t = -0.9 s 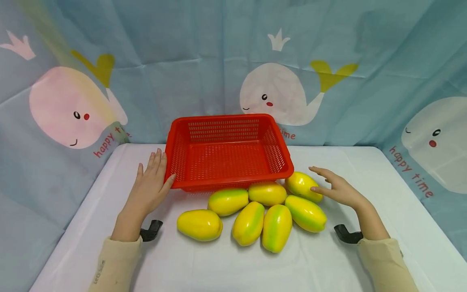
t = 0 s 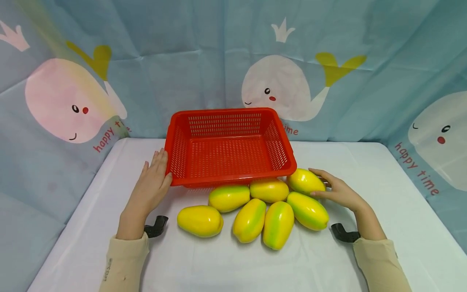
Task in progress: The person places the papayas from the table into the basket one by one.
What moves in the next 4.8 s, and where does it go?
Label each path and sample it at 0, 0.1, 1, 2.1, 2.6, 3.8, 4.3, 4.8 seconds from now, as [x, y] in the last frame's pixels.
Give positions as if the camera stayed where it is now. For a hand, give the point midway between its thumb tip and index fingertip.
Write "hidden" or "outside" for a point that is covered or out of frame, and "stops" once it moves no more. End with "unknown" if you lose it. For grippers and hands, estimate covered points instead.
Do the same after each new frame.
yellow papaya: [306, 182] [306, 182] [308, 181] [321, 161] [308, 152] [264, 152] [252, 157] [247, 161]
right hand: [307, 181] [307, 180] [307, 179] [323, 160] [310, 150] [264, 151] [250, 156] [244, 160]

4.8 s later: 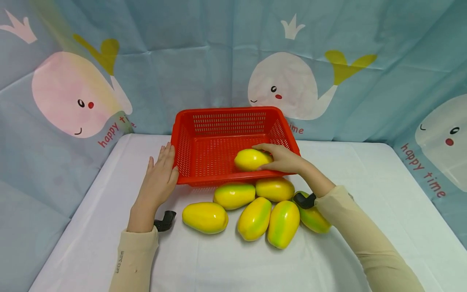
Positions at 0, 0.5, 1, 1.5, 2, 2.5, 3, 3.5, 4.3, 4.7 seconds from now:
right hand: [251, 159] [251, 160] [257, 155] [283, 161] [305, 177] [315, 192] [316, 202] [316, 203] [312, 204] [311, 204]

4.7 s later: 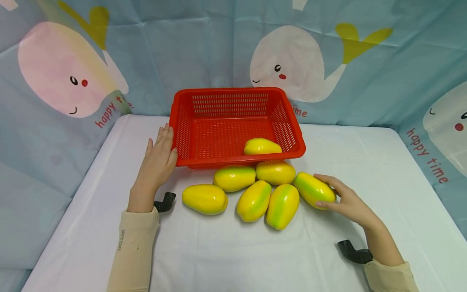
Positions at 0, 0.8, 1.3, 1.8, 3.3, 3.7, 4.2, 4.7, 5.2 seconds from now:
yellow papaya with green stripe: [314, 191] [315, 189] [316, 189] [319, 186] [326, 171] [320, 165] [301, 159] [281, 152] [263, 144]
right hand: [312, 190] [310, 190] [311, 189] [314, 187] [323, 172] [317, 167] [298, 160] [277, 152] [258, 145]

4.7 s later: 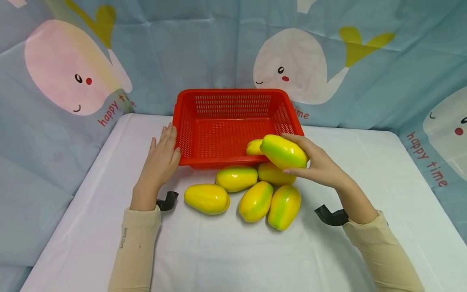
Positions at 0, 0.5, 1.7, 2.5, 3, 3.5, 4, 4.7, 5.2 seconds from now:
yellow papaya with green stripe: [284, 152] [266, 145] [238, 138] [233, 143] [233, 144] [230, 147] stops
right hand: [280, 153] [261, 146] [232, 137] [226, 140] [227, 141] [229, 143] [234, 140] [254, 144] [272, 169]

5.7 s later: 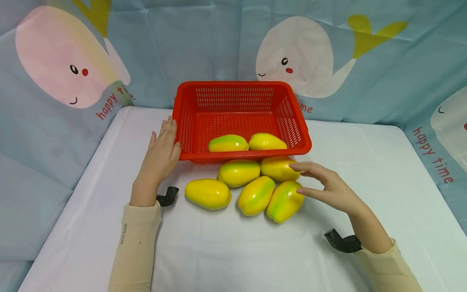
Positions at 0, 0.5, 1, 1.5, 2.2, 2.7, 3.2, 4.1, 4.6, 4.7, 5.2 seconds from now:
yellow papaya with green stripe: [285, 202] [285, 202] [285, 202] [286, 201] [285, 204] [284, 206] [284, 206] [289, 201] [294, 194] [295, 192] [299, 185]
right hand: [292, 181] [294, 185] [294, 188] [293, 192] [287, 200] [284, 202] [284, 203] [292, 202] [297, 195] [298, 194] [304, 187]

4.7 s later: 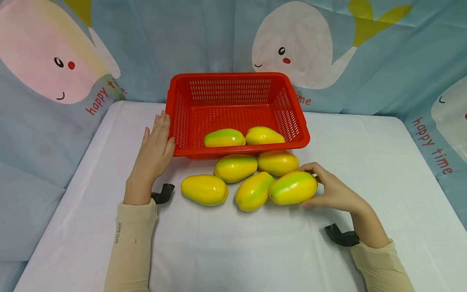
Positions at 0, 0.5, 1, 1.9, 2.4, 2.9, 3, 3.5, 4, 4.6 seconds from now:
yellow papaya with green stripe: [293, 187] [298, 181] [301, 167] [284, 130] [275, 117] [272, 115] [271, 115] [264, 114] [260, 114] [257, 115]
right hand: [297, 190] [302, 183] [305, 169] [287, 129] [278, 115] [274, 113] [274, 113] [265, 111] [261, 111] [262, 114]

